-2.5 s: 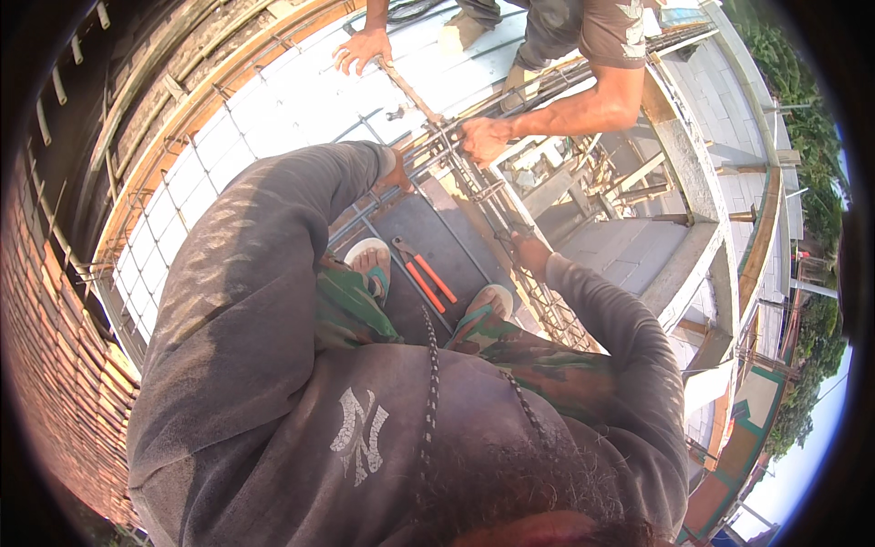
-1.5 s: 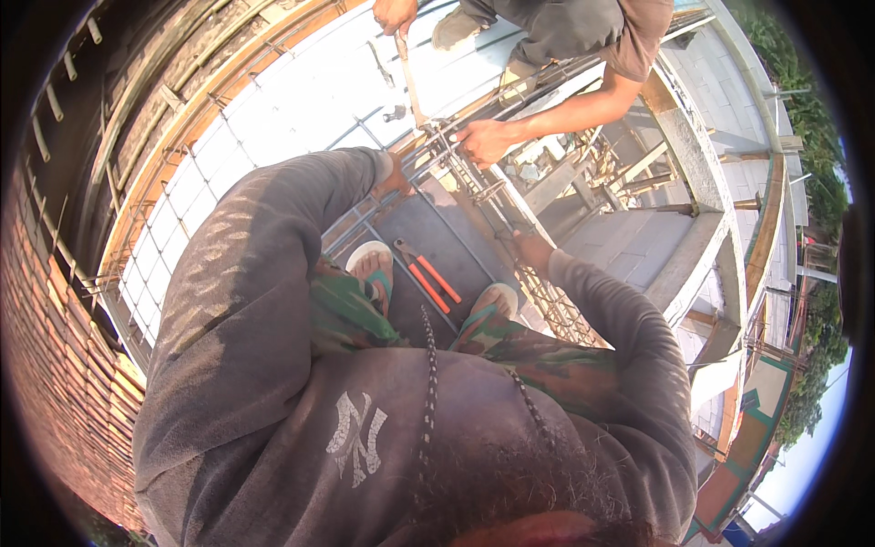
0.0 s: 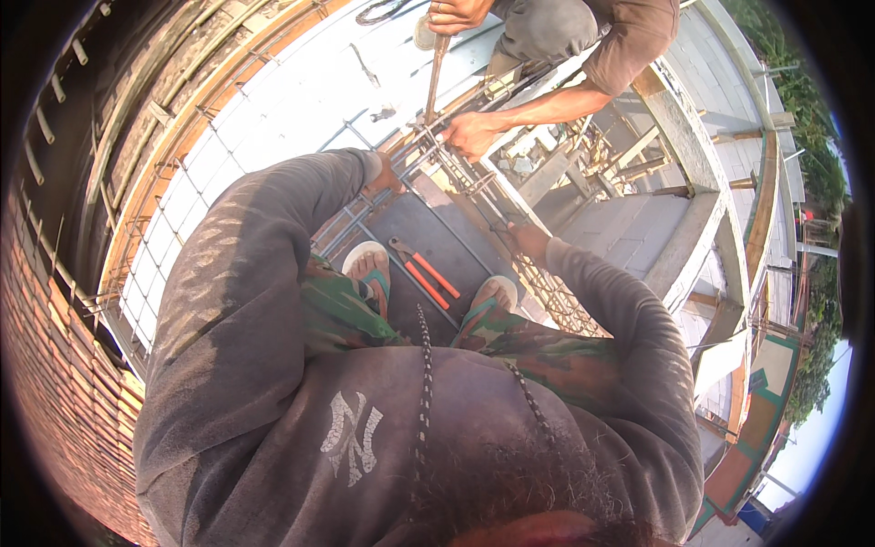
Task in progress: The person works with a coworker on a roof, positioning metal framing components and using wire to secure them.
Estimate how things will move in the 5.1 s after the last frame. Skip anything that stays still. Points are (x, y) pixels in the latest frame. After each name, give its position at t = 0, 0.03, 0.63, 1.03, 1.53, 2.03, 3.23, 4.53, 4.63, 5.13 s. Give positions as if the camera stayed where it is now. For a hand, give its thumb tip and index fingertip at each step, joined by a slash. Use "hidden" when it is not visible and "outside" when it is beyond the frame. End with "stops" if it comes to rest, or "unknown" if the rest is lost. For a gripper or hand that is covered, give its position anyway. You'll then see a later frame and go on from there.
right hand: (511, 224)/(508, 242) (511, 224)/(508, 242) (511, 223)/(508, 241) (505, 228)/(511, 243) (507, 224)/(509, 244) (507, 222)/(509, 242) (499, 232)/(509, 242) (496, 231)/(504, 246) stops

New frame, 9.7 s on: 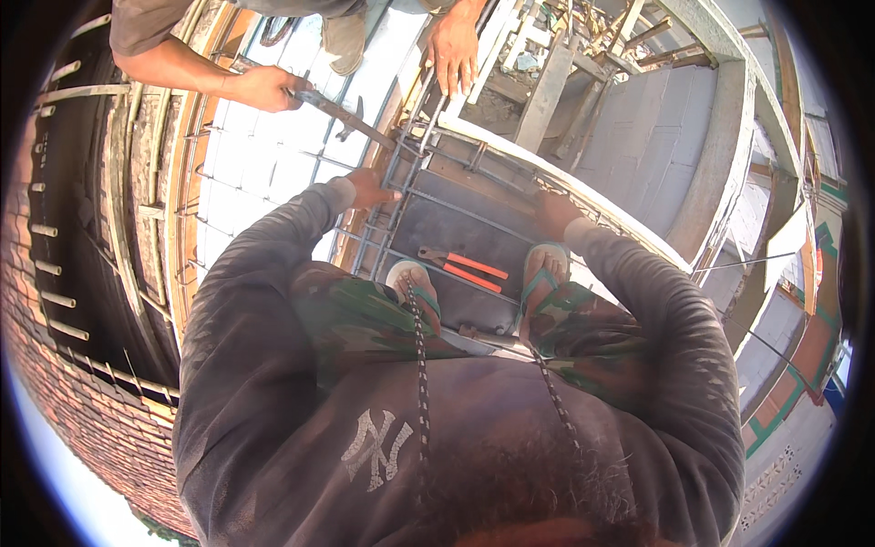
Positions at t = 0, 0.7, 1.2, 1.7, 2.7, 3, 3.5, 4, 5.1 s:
rebar beam cage: (554, 194) (596, 223) (590, 223) (584, 226) (580, 219) (593, 222) (572, 211) (587, 226) (587, 226)
left hand: (399, 197)/(372, 195) (469, 173)/(455, 159) (460, 161)/(441, 142) (454, 167)/(442, 156) (471, 170)/(456, 154) (462, 172)/(445, 155) (475, 175)/(454, 155) (464, 215)/(441, 184) (212, 430)/(224, 422)
right hand: (529, 212)/(541, 204) (612, 275)/(608, 274) (606, 247)/(600, 247) (613, 245)/(608, 245) (621, 260)/(630, 268) (605, 240)/(628, 237) (608, 249)/(629, 241) (587, 269)/(608, 258) (613, 455)/(604, 445)

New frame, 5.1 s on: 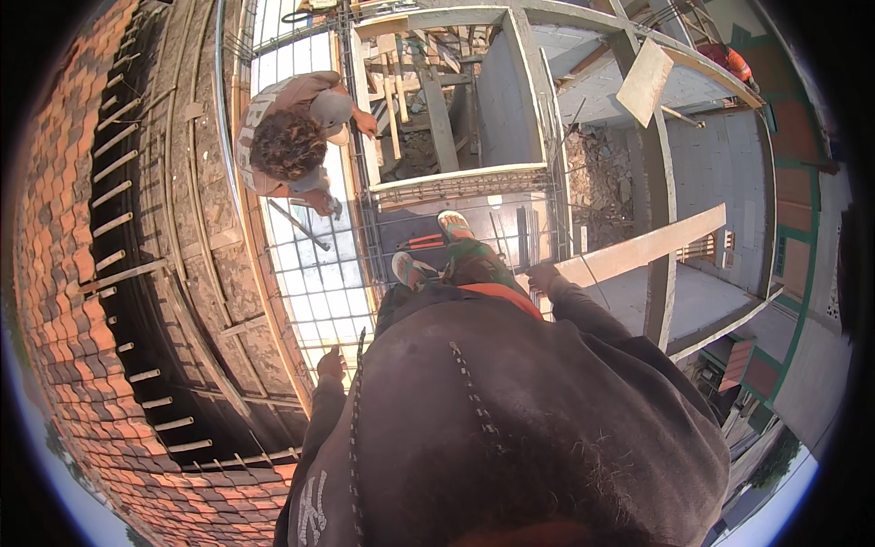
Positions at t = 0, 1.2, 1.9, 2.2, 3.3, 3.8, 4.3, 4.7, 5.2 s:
left hand: (338, 341)/(344, 348) (350, 364)/(347, 360) (322, 337)/(318, 330) (315, 332)/(319, 333) (321, 318)/(331, 313) outside outside (330, 376)/(332, 375) (352, 405)/(352, 403)
right hand: (533, 272)/(529, 272) (518, 285)/(514, 282) (494, 292)/(489, 291) (494, 304)/(493, 304) (496, 305)/(495, 305) (495, 302)/(488, 300) (493, 298)/(491, 290) (485, 274)/(489, 267) (460, 266)/(463, 262)

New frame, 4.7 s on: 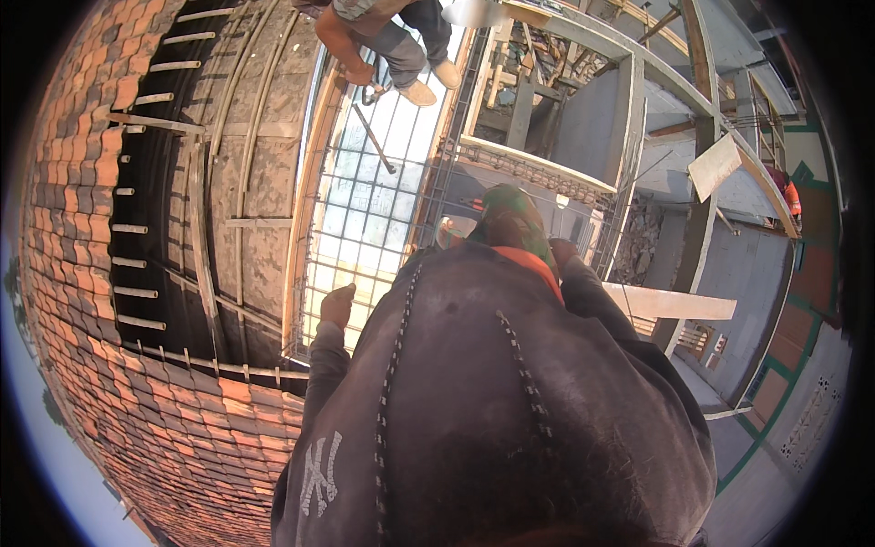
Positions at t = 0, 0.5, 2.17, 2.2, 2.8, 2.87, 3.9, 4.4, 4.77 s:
left hand: (353, 286)/(351, 288) (349, 334)/(346, 334) (298, 153)/(297, 160) (303, 153)/(302, 160) (411, 157)/(412, 150) (421, 160)/(423, 151) (431, 159)/(442, 147) (431, 165)/(441, 151) (428, 165)/(443, 153)
right hand: (544, 249)/(548, 245) (522, 234)/(522, 234) (423, 245)/(428, 240) (418, 237)/(424, 233) (437, 190)/(441, 193) (450, 189)/(453, 190) (485, 219)/(492, 211) (476, 208)/(484, 198) (479, 213)/(490, 204)

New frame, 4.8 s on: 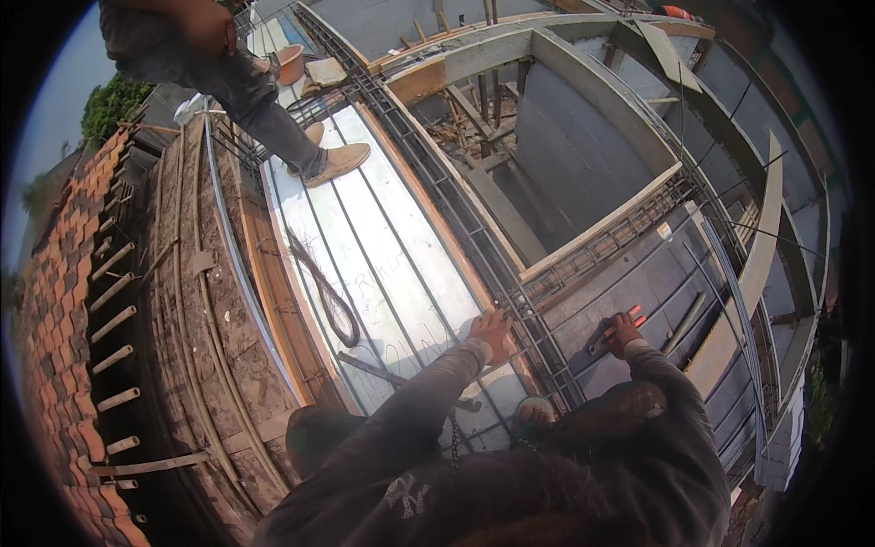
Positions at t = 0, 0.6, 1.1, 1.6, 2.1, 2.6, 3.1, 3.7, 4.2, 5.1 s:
looped bundle of tie wire: (327, 294) (327, 294) (327, 294) (327, 294) (327, 294) (327, 294) (327, 294) (327, 294) (327, 294) (296, 259)
left hand: (507, 350)/(507, 318) (428, 410)/(432, 390) (462, 468)/(505, 435) (474, 473)/(517, 436) (453, 477)/(521, 432) (453, 463)/(516, 419) (460, 460)/(516, 416) (343, 287)/(340, 271) (376, 339)/(351, 329) (296, 273)/(304, 276)
right hand: (613, 341)/(613, 318) (557, 231)/(559, 227) (458, 325)/(456, 306) (491, 292)/(491, 270) (475, 299)/(481, 282) (465, 290)/(476, 281) (469, 292)/(474, 273) (492, 287)/(492, 268) (499, 307)/(505, 287) (470, 317)/(473, 293)

